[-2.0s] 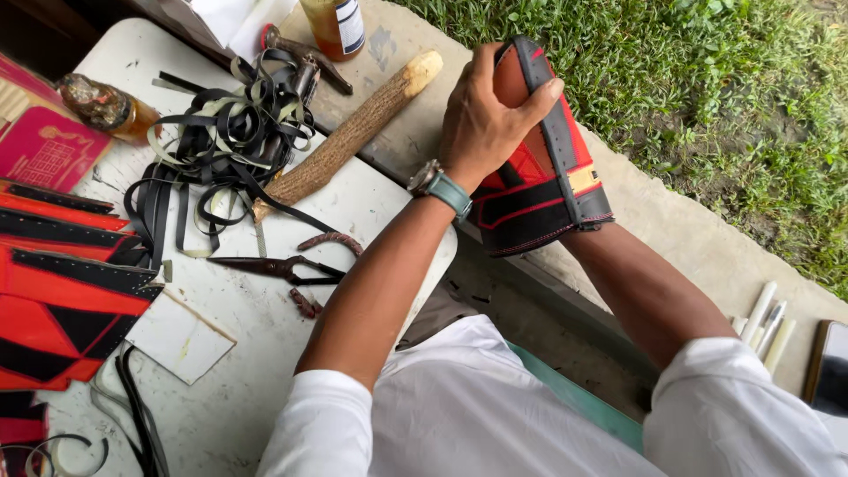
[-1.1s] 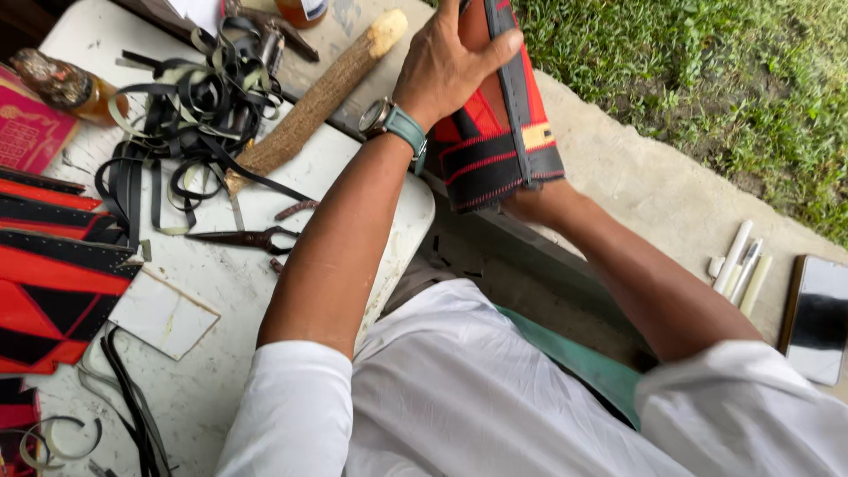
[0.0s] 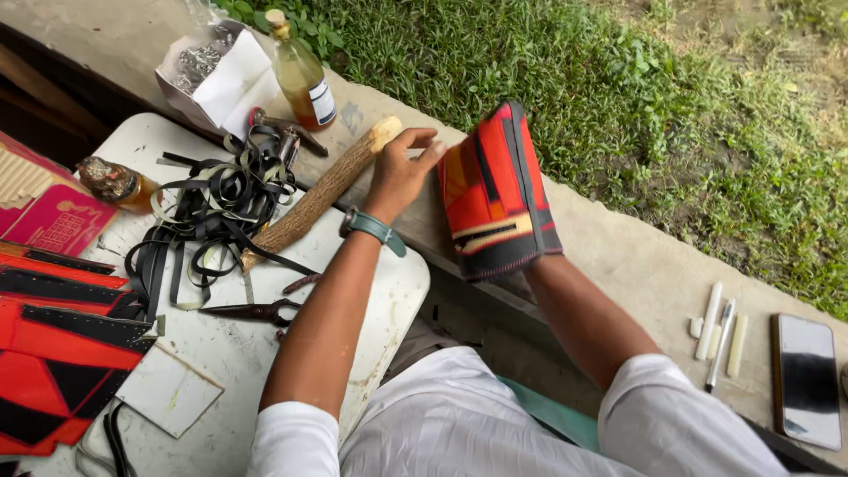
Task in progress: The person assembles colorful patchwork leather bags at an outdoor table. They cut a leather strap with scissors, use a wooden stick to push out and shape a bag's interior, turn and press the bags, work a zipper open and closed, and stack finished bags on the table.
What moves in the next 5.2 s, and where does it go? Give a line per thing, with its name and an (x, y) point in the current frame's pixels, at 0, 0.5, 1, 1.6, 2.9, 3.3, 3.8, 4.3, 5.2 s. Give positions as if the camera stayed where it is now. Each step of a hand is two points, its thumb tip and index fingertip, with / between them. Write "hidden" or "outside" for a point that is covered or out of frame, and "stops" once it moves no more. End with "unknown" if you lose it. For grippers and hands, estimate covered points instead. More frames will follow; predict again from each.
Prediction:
red and black patchwork leather bag: (497, 195) (509, 194) (510, 206) (512, 194) (495, 209) (457, 275) (463, 266) (469, 163) (461, 152)
thick wooden stick: (322, 193) (322, 193) (322, 193) (322, 193) (322, 193) (322, 193) (406, 162) (425, 150) (486, 111)
left hand: (440, 145)/(433, 124) (533, 164)/(467, 98) (525, 180)/(484, 114) (529, 175)/(495, 107) (418, 234)/(440, 197) (386, 280)/(416, 249) (391, 258)/(416, 228) (427, 108)/(428, 119) (488, 217)/(407, 109)
right hand: (492, 161)/(458, 150) (516, 152)/(450, 133) (538, 185)/(489, 145) (471, 270)/(455, 243) (521, 259)/(492, 239) (353, 196)/(322, 174) (421, 169)/(399, 161) unknown

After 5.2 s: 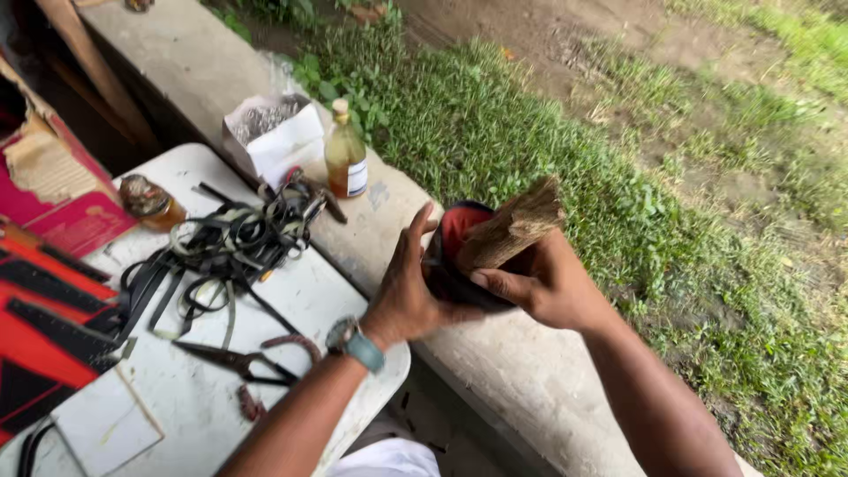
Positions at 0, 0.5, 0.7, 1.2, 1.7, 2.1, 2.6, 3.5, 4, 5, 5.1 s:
red and black patchwork leather bag: (470, 257) (486, 260) (472, 261) (458, 287) (478, 269) (478, 262) (478, 270) (488, 299) (482, 306) (488, 298) (491, 298)
thick wooden stick: (501, 236) (591, 213) (551, 219) (482, 228) (506, 232) (540, 220) (506, 225) (551, 243) (532, 247) (562, 231) (563, 244)
left hand: (483, 324)/(430, 208) (474, 309)/(448, 222) (463, 317)/(438, 227) (465, 325)/(439, 237) (465, 307)/(457, 228) (458, 311)/(446, 227) (454, 316)/(448, 233) (459, 339)/(460, 260) (457, 344)/(454, 268) (446, 339)/(456, 263) (447, 336)/(456, 262)
right hand: (489, 278)/(493, 223) (516, 265)/(549, 170) (541, 258)/(593, 164) (461, 259)/(515, 154) (513, 272)/(535, 210) (517, 249)/(581, 170) (519, 251)/(569, 184) (538, 269)/(596, 204) (533, 286)/(588, 215) (556, 275)/(596, 212) (560, 272)/(611, 206)

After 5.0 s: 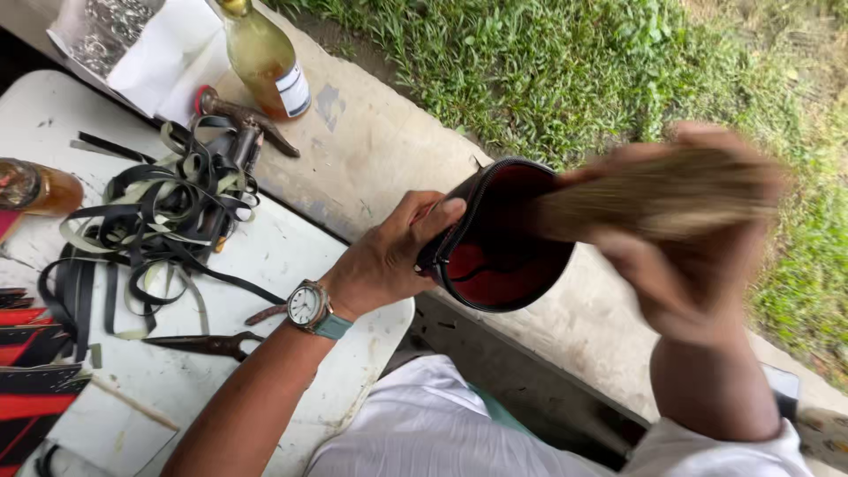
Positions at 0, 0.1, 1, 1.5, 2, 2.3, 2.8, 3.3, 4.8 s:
red and black patchwork leather bag: (497, 236) (501, 235) (486, 203) (478, 212) (492, 235) (493, 217) (488, 208) (485, 211) (501, 193)
thick wooden stick: (636, 199) (642, 225) (589, 168) (539, 175) (594, 202) (639, 201) (587, 189) (555, 169) (608, 156)
left hand: (450, 279)/(454, 209) (450, 276)/(454, 206) (450, 255)/(418, 165) (447, 255)/(429, 175) (438, 260)/(434, 192) (438, 251)/(431, 185) (436, 245)/(430, 181) (442, 250)/(432, 173) (433, 229)/(423, 181)
right hand: (605, 236)/(681, 145) (616, 238)/(711, 134) (574, 187)/(645, 100) (568, 220)/(630, 125) (548, 250)/(611, 142) (589, 222)/(686, 118) (605, 220)/(658, 153) (555, 195)/(615, 120) (560, 246)/(613, 138)

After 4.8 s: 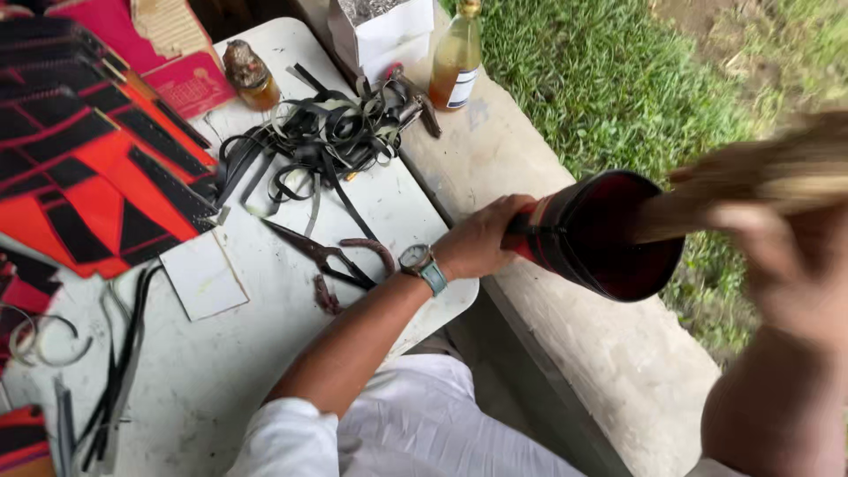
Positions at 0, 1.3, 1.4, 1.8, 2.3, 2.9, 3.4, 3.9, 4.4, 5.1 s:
red and black patchwork leather bag: (594, 236) (243, 204) (247, 198) (253, 194) (327, 233) (326, 318) (343, 352) (356, 303) (387, 227) (310, 296)
thick wooden stick: (735, 186) (444, 140) (441, 141) (435, 160) (435, 160) (435, 160) (435, 160) (435, 160) (435, 160) (446, 136)
left hand: (518, 246)/(530, 201) (270, 272)/(277, 236) (263, 261)/(278, 231) (284, 267)/(284, 228) (262, 281)/(235, 242) (310, 327)/(323, 315) (395, 322)/(398, 298) (410, 242)/(403, 215) (404, 219)/(411, 179) (333, 278)/(329, 226)
right hand: (670, 241)/(748, 165) (414, 194)/(399, 169) (413, 196)/(400, 164) (407, 224)/(412, 135) (405, 280)/(410, 210) (411, 319)/(380, 274) (399, 222)/(369, 207) (369, 221)/(370, 178) (332, 336)/(346, 267) (419, 179)/(411, 128)

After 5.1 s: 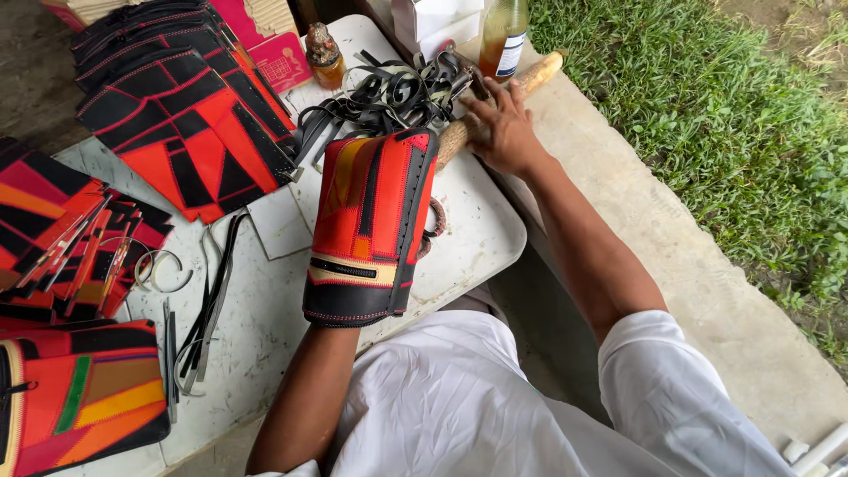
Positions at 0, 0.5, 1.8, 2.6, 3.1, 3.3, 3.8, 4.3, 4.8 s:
red and black patchwork leather bag: (371, 225) (358, 201) (360, 176) (364, 196) (367, 203) (367, 204) (367, 203) (353, 253) (363, 255)
thick wooden stick: (496, 109) (500, 129) stops
left hand: (391, 208)/(389, 164) (386, 191)/(384, 146) (376, 157)/(364, 113) (389, 190)/(385, 144) (389, 190)/(385, 146) (384, 182)/(377, 137) (391, 219)/(396, 177) (392, 250)/(401, 206) (395, 244)/(396, 194)
right hand: (469, 149)/(463, 100) (498, 151)/(507, 84) (495, 188)/(503, 201) (417, 212)/(422, 200) (416, 208)/(421, 200) (417, 219)/(424, 212) (464, 204)/(464, 144) (490, 175)/(456, 139) (474, 183)/(416, 184)

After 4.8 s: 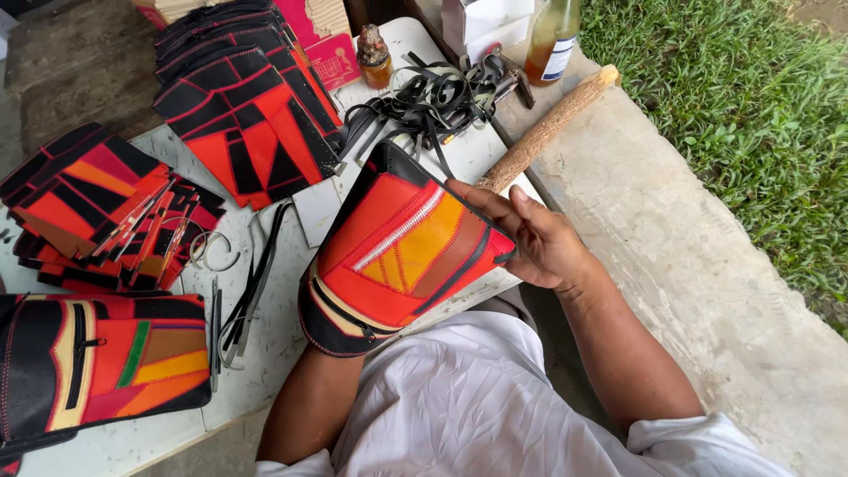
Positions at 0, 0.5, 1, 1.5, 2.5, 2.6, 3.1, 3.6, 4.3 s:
red and black patchwork leather bag: (400, 249) (386, 208) (416, 246) (423, 202) (389, 261) (390, 264) (374, 250) (311, 152) (321, 203)
left hand: (432, 241)/(437, 192) (443, 162)/(435, 107) (472, 214)/(468, 167) unknown
right hand: (515, 186)/(457, 184) (448, 470)/(406, 422) (443, 100)/(431, 92) (400, 178)/(403, 152) (475, 169)/(435, 161) (463, 175)/(431, 164) (432, 243)/(421, 199) (377, 166)/(365, 170) (354, 191)/(344, 171)

